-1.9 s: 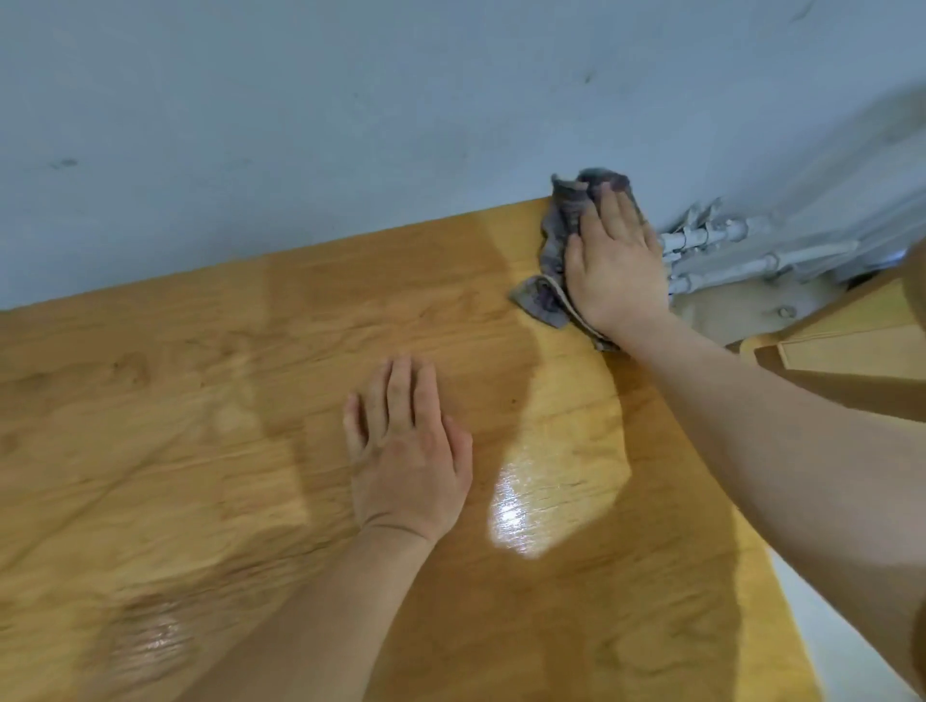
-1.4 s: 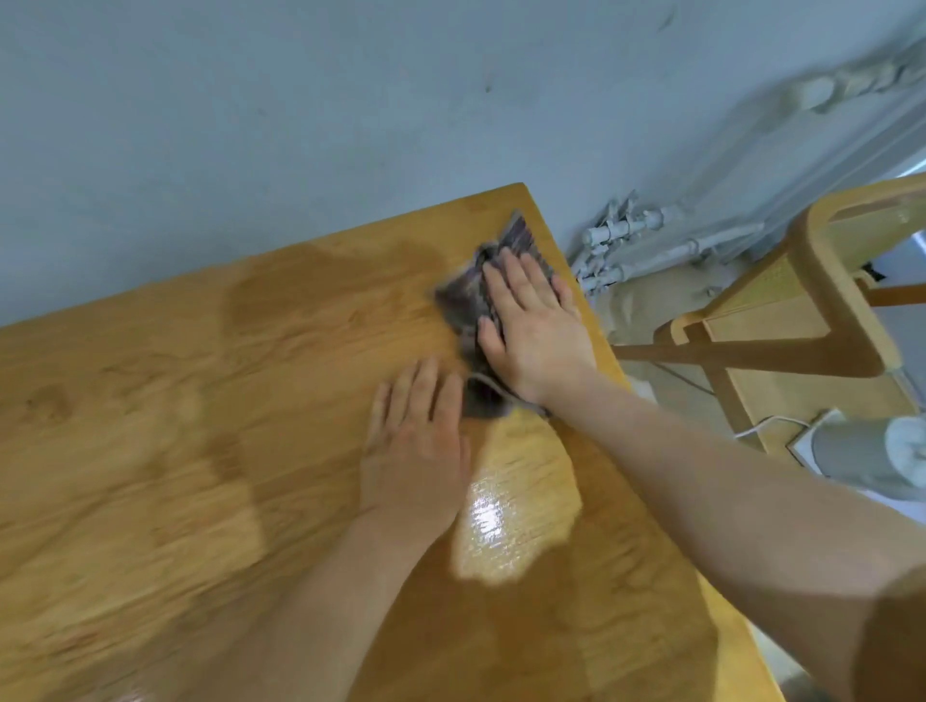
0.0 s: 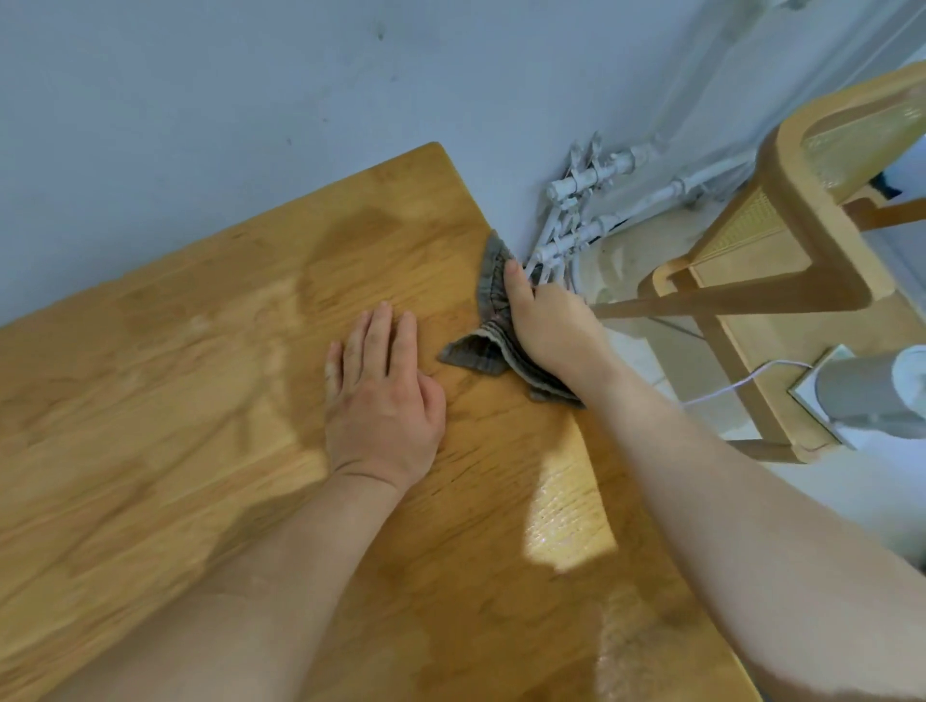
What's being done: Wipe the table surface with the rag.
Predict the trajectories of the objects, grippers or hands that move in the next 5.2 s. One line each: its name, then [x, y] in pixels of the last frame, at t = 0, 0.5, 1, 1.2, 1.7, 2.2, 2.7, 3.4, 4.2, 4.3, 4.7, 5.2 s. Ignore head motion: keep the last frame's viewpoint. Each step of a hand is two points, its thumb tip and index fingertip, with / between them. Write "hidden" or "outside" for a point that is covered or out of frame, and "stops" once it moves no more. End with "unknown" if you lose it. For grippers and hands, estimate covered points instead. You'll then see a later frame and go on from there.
gray striped rag: [495, 326] [575, 473] [554, 433] [617, 550] [635, 600] outside outside outside outside outside outside outside
left hand: [418, 371]/[401, 316] [414, 376]/[401, 324] [569, 539]/[541, 458] [566, 537]/[539, 460] [588, 571]/[566, 489] [591, 613]/[577, 527] [587, 695]/[586, 601] outside/[573, 648] outside outside outside outside
right hand: [513, 266]/[507, 304] [592, 403]/[602, 457] [576, 378]/[577, 414] [639, 486]/[638, 528] [675, 546]/[665, 585] [740, 632]/[720, 685] outside outside outside outside outside outside

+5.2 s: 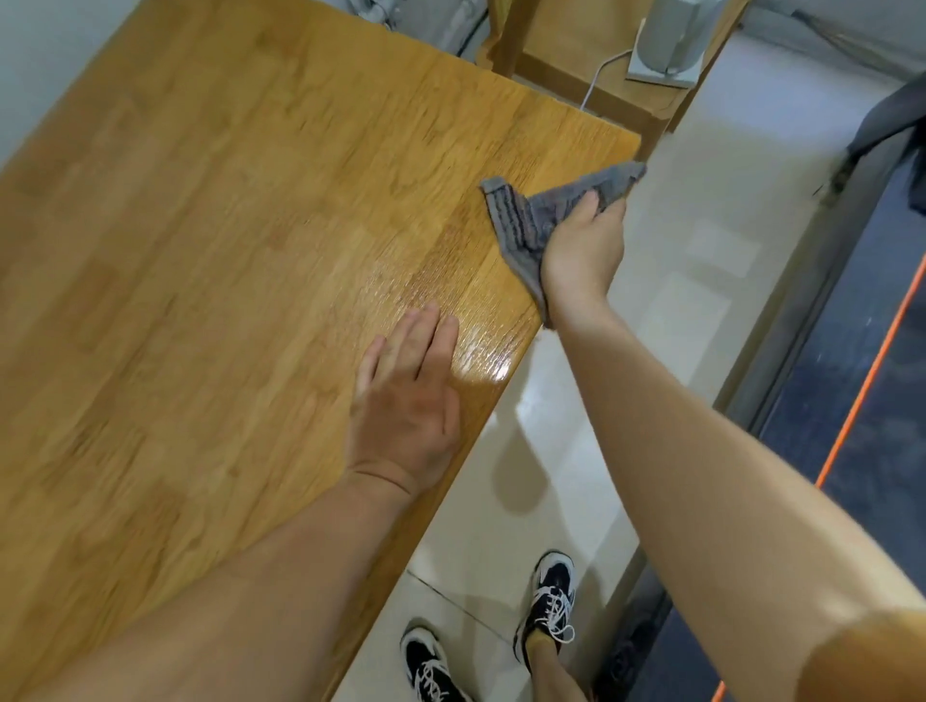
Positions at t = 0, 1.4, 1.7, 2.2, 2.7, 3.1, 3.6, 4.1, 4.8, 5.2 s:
gray striped rag: [538, 229] [402, 475] [328, 630] outside outside outside outside outside outside outside
left hand: [438, 383]/[447, 321] outside/[276, 627] outside/[274, 653] outside outside outside outside outside outside outside
right hand: [598, 197]/[612, 196] [444, 469]/[451, 455] [330, 642]/[375, 597] outside outside outside outside/[109, 659] outside/[129, 645] outside outside

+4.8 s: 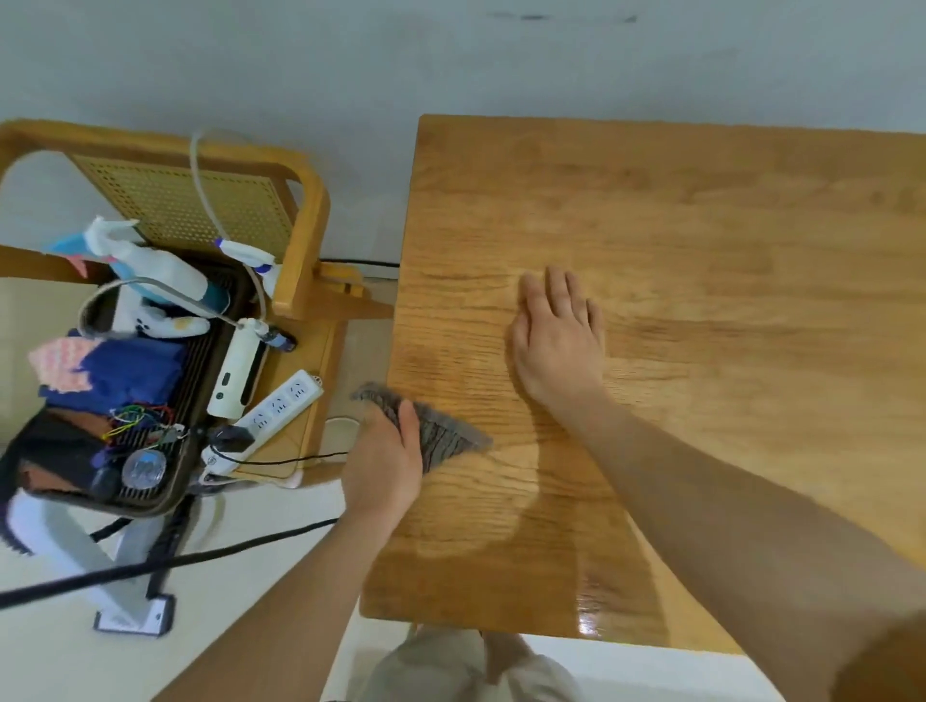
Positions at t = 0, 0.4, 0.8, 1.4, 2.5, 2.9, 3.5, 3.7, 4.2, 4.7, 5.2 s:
gray striped rag: [427, 431] [449, 244] [455, 137] [470, 190] [664, 155] [653, 174] [563, 123] [733, 134] [668, 123] [825, 131] outside
left hand: [407, 397]/[393, 411] [422, 216]/[409, 242] [433, 106]/[415, 132] [498, 216]/[473, 182] [666, 143]/[660, 125] [610, 195]/[612, 183] [586, 236]/[568, 220] [586, 231]/[568, 217] [591, 233]/[566, 214] [827, 239]/[812, 177] [859, 232]/[806, 194]
right hand: [524, 316]/[532, 275] [520, 318]/[531, 277] [519, 319]/[531, 276] [522, 318]/[532, 287] [662, 237]/[667, 217] [692, 207]/[686, 176] [553, 112]/[575, 141] [695, 111]/[708, 147] [598, 118]/[596, 136] [758, 125]/[746, 151] outside

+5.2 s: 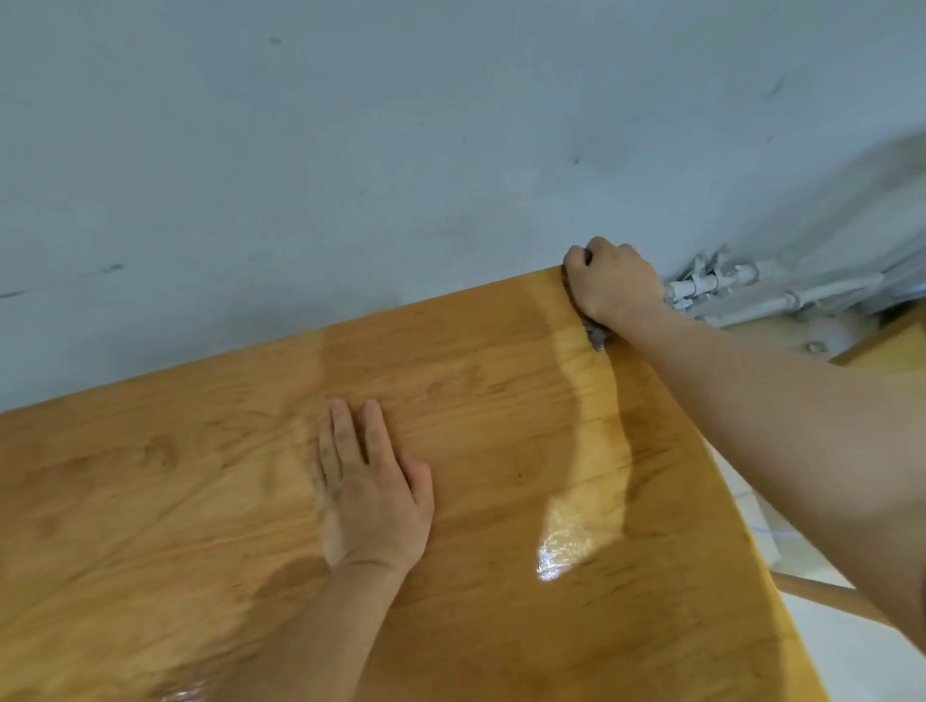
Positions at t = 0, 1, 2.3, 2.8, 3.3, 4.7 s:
gray striped rag: [595, 330] [489, 487] [599, 344] [700, 555] outside outside
left hand: [407, 450]/[364, 402] [471, 490]/[461, 429] [662, 484]/[635, 423] [645, 499]/[657, 462] outside outside
right hand: [579, 248]/[586, 273] [471, 607]/[463, 542] [605, 275]/[610, 285] [718, 479]/[714, 513] outside outside

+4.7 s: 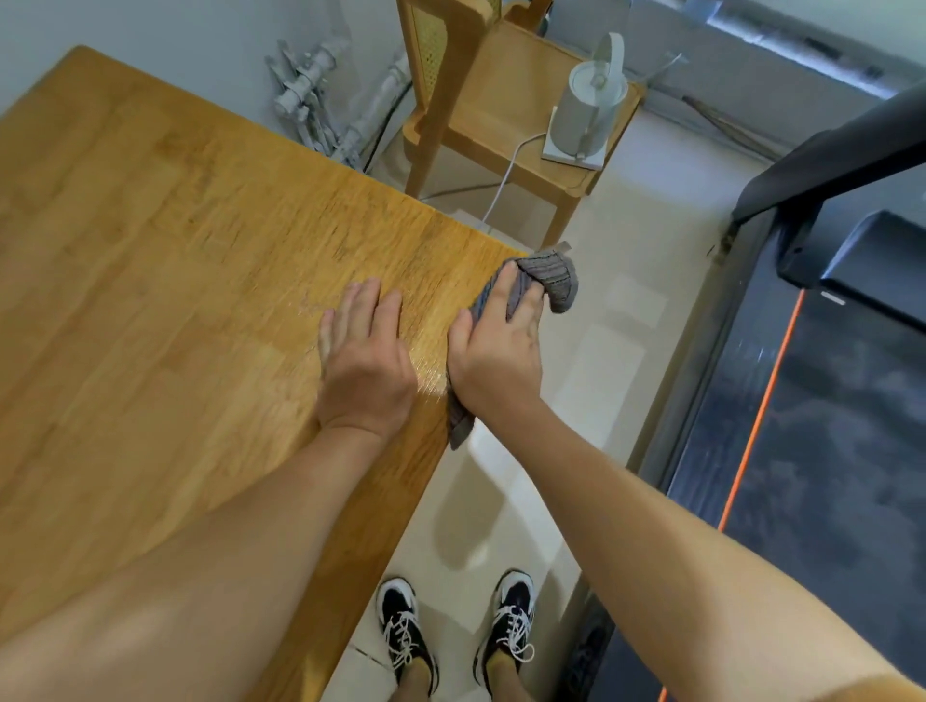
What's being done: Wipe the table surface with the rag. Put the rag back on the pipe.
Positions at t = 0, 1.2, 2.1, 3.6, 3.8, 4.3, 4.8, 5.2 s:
gray striped rag: [515, 297] [250, 669] outside [194, 667] [202, 659] [206, 646] outside outside
left hand: [386, 337]/[392, 296] [109, 662]/[146, 615] outside [26, 662]/[36, 645] [45, 651]/[54, 623] [57, 679]/[57, 664] unknown
right hand: [467, 312]/[513, 276] [292, 586]/[277, 570] outside [319, 552]/[319, 546] [298, 548]/[303, 515] [334, 559]/[318, 540] outside outside

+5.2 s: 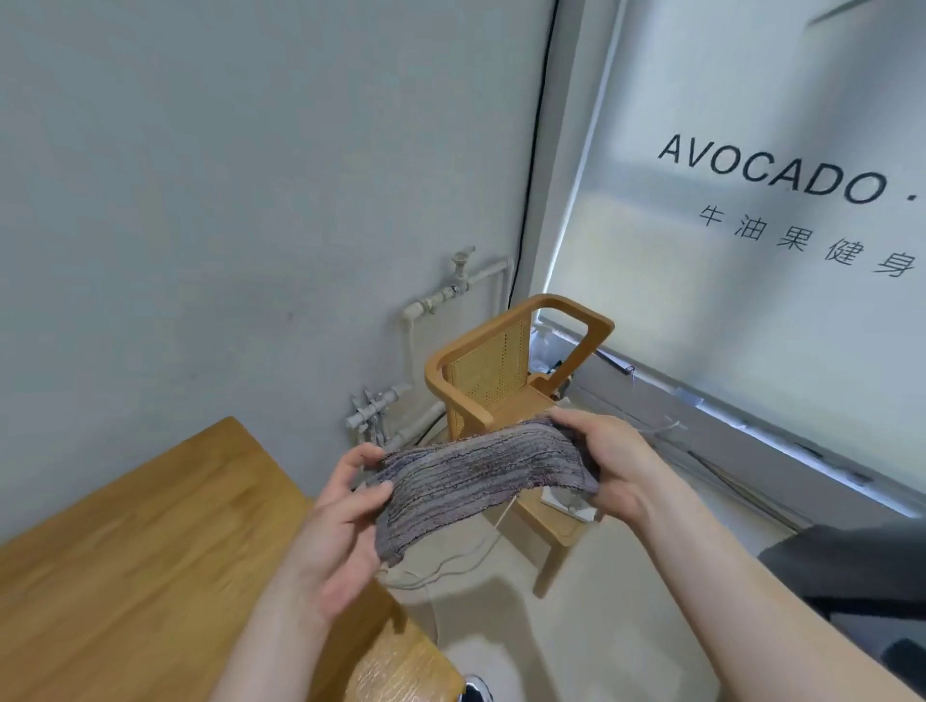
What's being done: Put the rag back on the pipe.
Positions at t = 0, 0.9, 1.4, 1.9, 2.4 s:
gray striped rag: [480, 478] [441, 272] [422, 277] [425, 301] [423, 299]
left hand: [394, 497]/[388, 455] [409, 288]/[406, 279] [395, 292]/[395, 282] [407, 319]/[396, 311] [420, 315]/[416, 304]
right hand: [544, 419]/[533, 423] [468, 255]/[461, 249] [441, 264]/[438, 256] [450, 287]/[441, 280] [441, 302]/[429, 292]

